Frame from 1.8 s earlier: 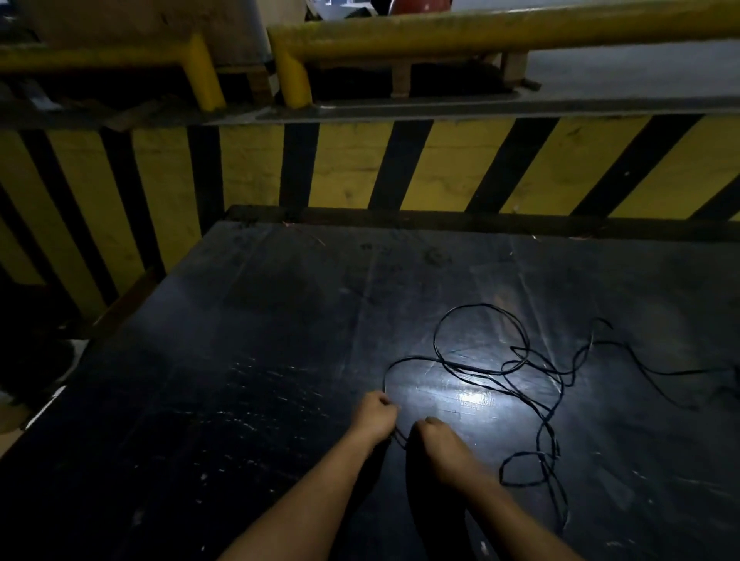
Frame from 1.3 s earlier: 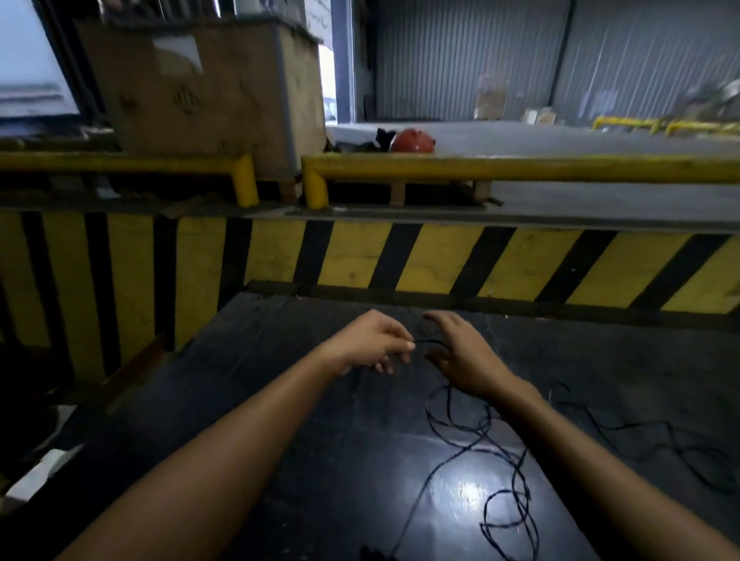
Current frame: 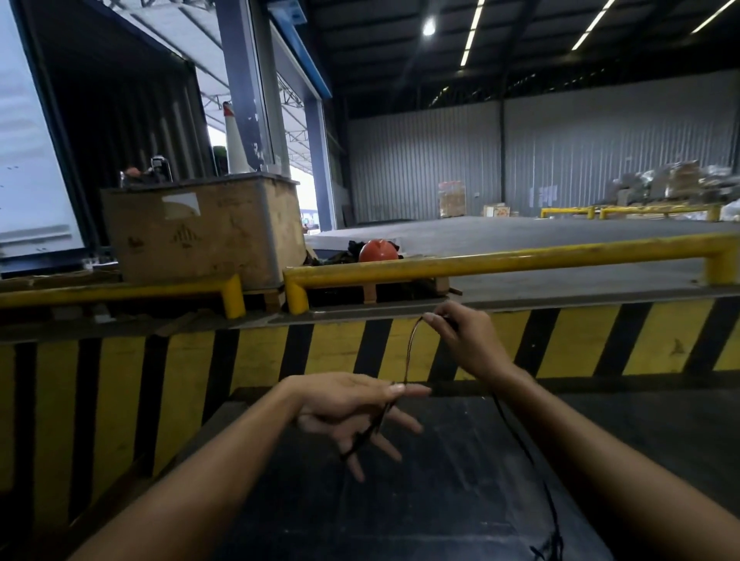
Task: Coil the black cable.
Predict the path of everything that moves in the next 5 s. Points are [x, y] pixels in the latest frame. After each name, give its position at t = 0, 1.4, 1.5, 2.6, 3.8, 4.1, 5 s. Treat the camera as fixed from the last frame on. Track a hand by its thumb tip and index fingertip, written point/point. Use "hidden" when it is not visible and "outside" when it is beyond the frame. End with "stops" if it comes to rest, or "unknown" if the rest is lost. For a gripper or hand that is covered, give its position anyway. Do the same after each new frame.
black cable: [462, 370] [464, 430] [475, 415] [488, 421] [420, 386] [387, 297] [409, 306]
left hand: [402, 386]/[431, 388] [376, 300]/[387, 297] [390, 344]/[390, 348] [382, 355]/[383, 359] [426, 344]/[460, 351] [360, 259]/[381, 251] [397, 273]/[419, 261]
right hand: [428, 315]/[427, 320] [431, 384]/[434, 395] [439, 361]/[440, 366] [463, 361]/[472, 373] [468, 335]/[463, 343] [417, 442]/[418, 436] [406, 417]/[411, 431]

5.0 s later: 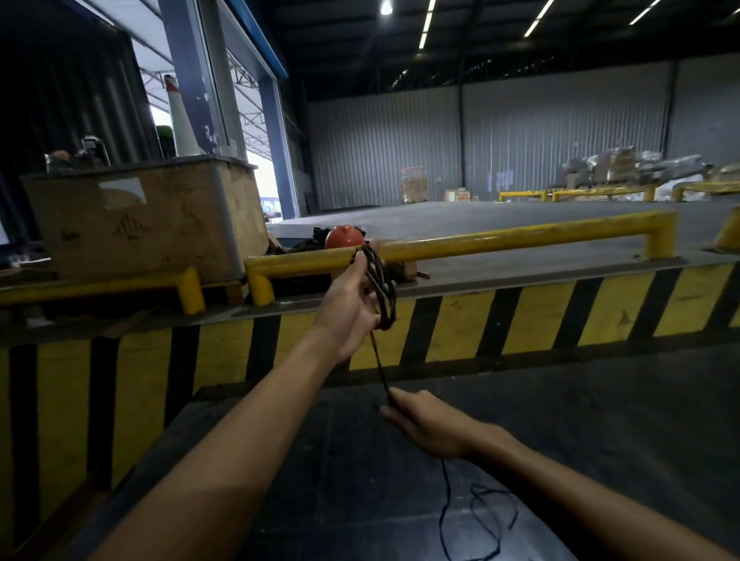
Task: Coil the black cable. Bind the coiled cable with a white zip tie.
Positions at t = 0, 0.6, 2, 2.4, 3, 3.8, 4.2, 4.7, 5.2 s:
black cable: [378, 291] [388, 341] [313, 337] [341, 431] [379, 396] outside outside outside outside
white cable tie: hidden hidden hidden hidden hidden outside outside outside [518, 541]
left hand: [364, 257]/[387, 243] [384, 295]/[419, 294] [321, 294]/[343, 290] [363, 397]/[383, 414] [378, 350]/[405, 340] [436, 500]/outside outside outside [510, 544]/outside
right hand: [379, 405]/[385, 419] [421, 309]/[412, 324] [347, 470]/[353, 485] [414, 353]/[417, 362] [356, 467]/[370, 477] [434, 558]/outside outside outside [512, 526]/[508, 510]

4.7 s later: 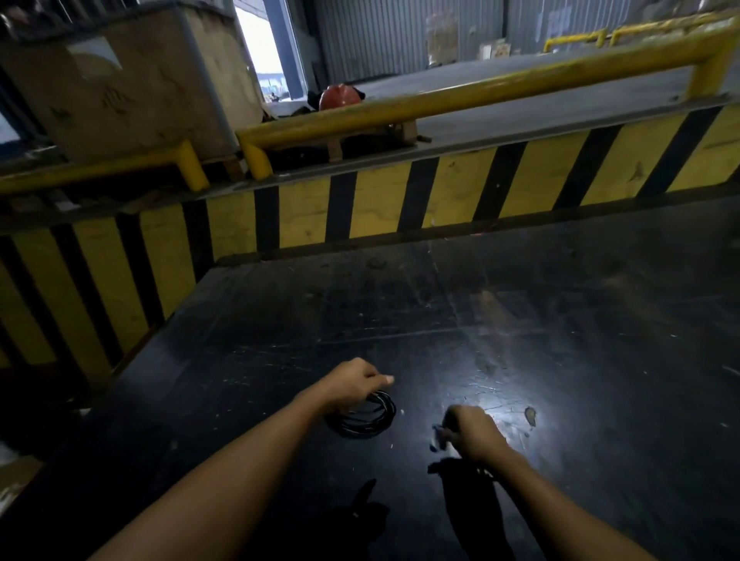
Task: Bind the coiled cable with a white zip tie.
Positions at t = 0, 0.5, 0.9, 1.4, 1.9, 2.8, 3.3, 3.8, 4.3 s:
black cable: [363, 415] [401, 351] [390, 314] [379, 292] [377, 277] [381, 285] [392, 319] [413, 329] [390, 383]
white cable tie: [439, 437] [430, 307] [410, 278] [417, 215] [380, 225] [382, 241] [394, 287] [431, 299] hidden
left hand: [393, 375]/[376, 394] [428, 313]/[428, 332] [418, 264]/[415, 292] [401, 240]/[396, 265] [380, 205]/[390, 247] [392, 210]/[405, 256] [400, 248]/[408, 295] [405, 325]/[402, 323] [399, 381]/[397, 375]
right hand: [439, 426]/[449, 431] [436, 306]/[435, 296] [421, 279]/[415, 271] [439, 209]/[426, 215] [394, 220]/[389, 224] [383, 262]/[379, 252] [398, 279]/[399, 266] [438, 298]/[449, 294] [480, 446]/[493, 434]

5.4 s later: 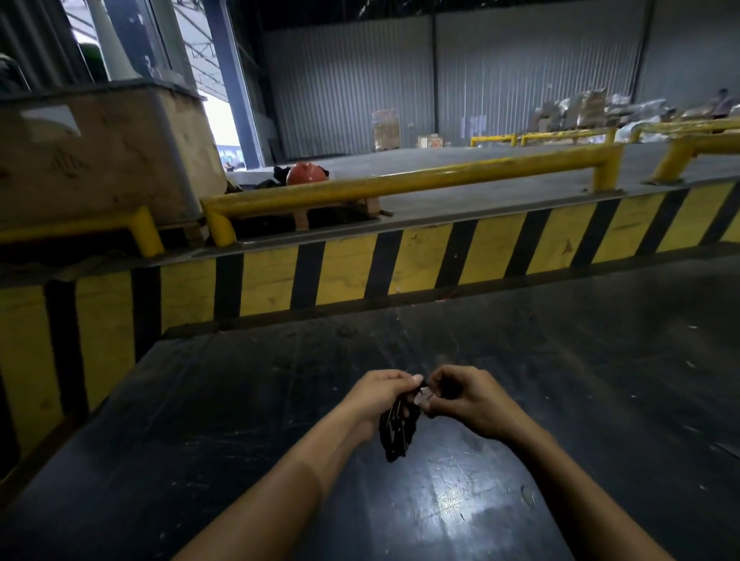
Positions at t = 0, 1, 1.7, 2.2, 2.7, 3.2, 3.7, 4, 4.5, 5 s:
black cable: [399, 425] [400, 433] [388, 427] [399, 391] [405, 366] [409, 361] [408, 360] [416, 376] [420, 382] [414, 389]
white cable tie: hidden hidden hidden hidden hidden [435, 387] [431, 388] [443, 401] [451, 407] [415, 417]
white cable tie: [423, 399] [414, 403] [415, 410] [436, 353] [426, 345] [454, 330] [422, 364] [417, 361] [423, 369] [424, 368]
left hand: [423, 379]/[423, 391] [414, 382]/[423, 388] [400, 379]/[406, 384] [389, 359]/[395, 350] [380, 356]/[390, 336] [400, 344]/[400, 356] [401, 336]/[412, 345] [407, 335]/[419, 351] [413, 340]/[427, 356] [413, 346]/[399, 381]
right hand: [421, 404]/[431, 398] [416, 399]/[422, 395] [408, 411]/[417, 411] [423, 375]/[439, 351] [415, 374]/[420, 341] [449, 336]/[447, 319] [421, 361]/[422, 366] [420, 355]/[418, 351] [427, 371]/[423, 364] [433, 375]/[430, 362]

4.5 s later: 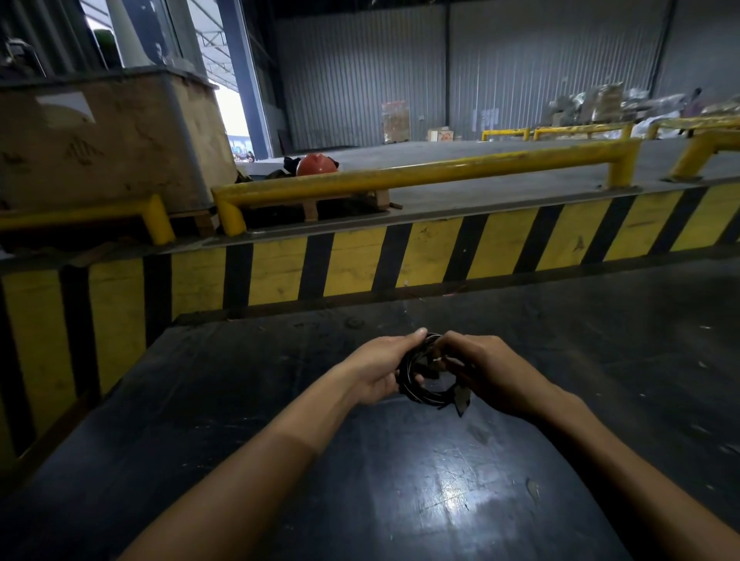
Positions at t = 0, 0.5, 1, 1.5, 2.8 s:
black cable: [430, 372] [424, 379] [417, 415] [408, 447] [407, 473]
white cable tie: [461, 398] [425, 407] [410, 449] [398, 482] [387, 484]
white cable tie: [435, 359] [435, 358] [430, 388] [421, 417] [426, 452]
left hand: [425, 331]/[438, 348] [424, 337]/[409, 371] [416, 367]/[399, 393] [418, 392]/[405, 422] [393, 477]/[399, 452]
right hand: [438, 362]/[434, 354] [444, 366]/[440, 353] [433, 378]/[431, 382] [425, 411]/[425, 411] [431, 448]/[437, 449]

